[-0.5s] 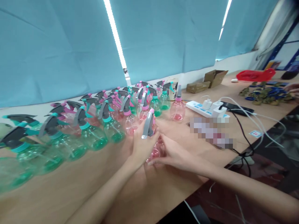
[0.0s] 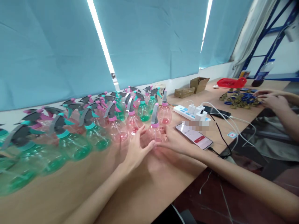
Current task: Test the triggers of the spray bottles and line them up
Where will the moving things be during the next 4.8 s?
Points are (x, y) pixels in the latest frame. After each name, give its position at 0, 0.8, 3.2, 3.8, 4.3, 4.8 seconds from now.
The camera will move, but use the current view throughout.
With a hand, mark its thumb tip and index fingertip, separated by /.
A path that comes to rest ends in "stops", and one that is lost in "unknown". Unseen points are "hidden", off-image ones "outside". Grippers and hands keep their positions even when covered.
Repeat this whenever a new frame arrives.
pink spray bottle with grey trigger: (144, 132) (150, 115) (127, 123) stops
pink spray bottle with grey trigger: (117, 126) (117, 126) (108, 165) (98, 174) stops
left hand: (153, 140)/(146, 126) (145, 150)/(148, 145) (105, 149)/(107, 142) (97, 157)/(99, 155) (95, 156)/(98, 156) unknown

